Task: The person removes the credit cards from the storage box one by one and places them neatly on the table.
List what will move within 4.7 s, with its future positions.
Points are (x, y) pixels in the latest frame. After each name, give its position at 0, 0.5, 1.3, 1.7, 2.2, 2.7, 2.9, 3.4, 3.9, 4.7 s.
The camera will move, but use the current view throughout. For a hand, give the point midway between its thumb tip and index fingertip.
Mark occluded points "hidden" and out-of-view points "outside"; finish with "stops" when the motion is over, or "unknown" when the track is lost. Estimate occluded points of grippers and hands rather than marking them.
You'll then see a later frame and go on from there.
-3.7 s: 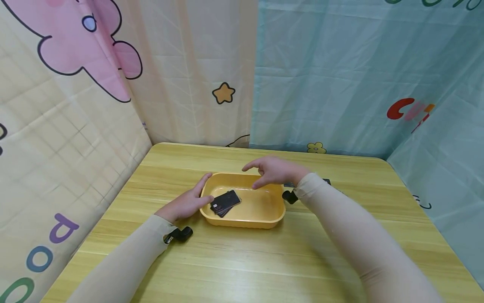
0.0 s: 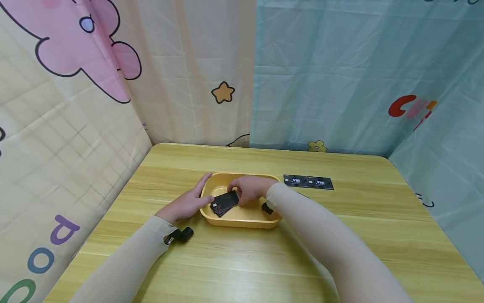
black credit card: (225, 201) (224, 200) (225, 199) (225, 198) (225, 199) (224, 198) (224, 198) (223, 195) (230, 189) (264, 169)
right hand: (232, 200) (232, 200) (231, 198) (232, 197) (231, 197) (231, 196) (230, 195) (229, 193) (237, 185) (273, 165)

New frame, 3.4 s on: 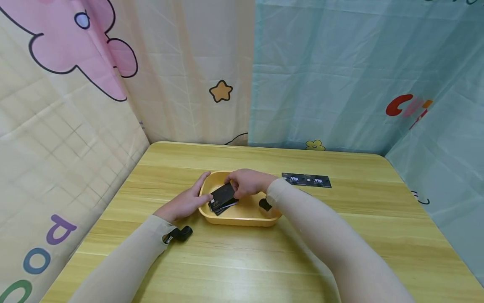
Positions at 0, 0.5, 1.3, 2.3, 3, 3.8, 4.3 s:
black credit card: (222, 194) (229, 188) (263, 168) (327, 162) (346, 175) (349, 183) (346, 183)
right hand: (228, 192) (235, 184) (271, 164) (336, 161) (356, 175) (360, 184) (356, 184)

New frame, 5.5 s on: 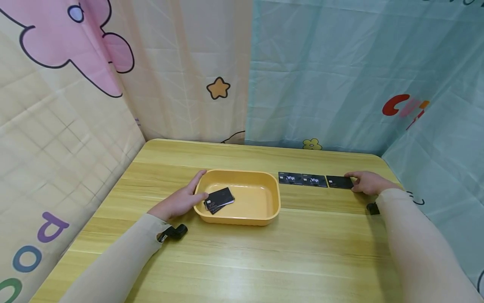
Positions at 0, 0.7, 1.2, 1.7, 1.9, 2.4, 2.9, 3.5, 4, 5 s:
right hand: (350, 184) (349, 184) (349, 183) (349, 183) (350, 182) (326, 167) (296, 167) (262, 175) (244, 179) (227, 184)

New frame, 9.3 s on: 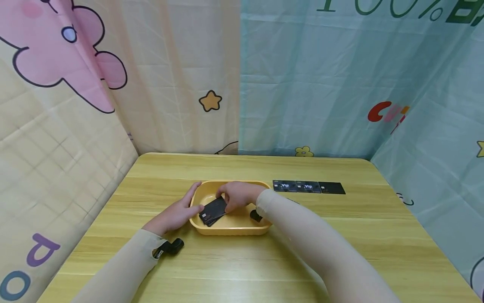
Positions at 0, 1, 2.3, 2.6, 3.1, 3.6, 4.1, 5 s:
black credit card: (213, 209) (213, 210) (218, 197) (227, 185) (258, 171) (286, 174) (293, 187) (289, 198)
right hand: (219, 207) (218, 207) (225, 194) (234, 183) (266, 170) (293, 174) (301, 189) (296, 198)

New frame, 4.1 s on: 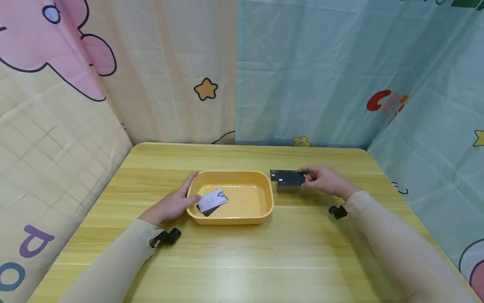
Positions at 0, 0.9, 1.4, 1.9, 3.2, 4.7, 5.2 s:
black credit card: (291, 178) (286, 189) stops
right hand: (299, 180) (294, 189) (293, 190) (294, 190) (292, 189) (270, 165) (242, 168)

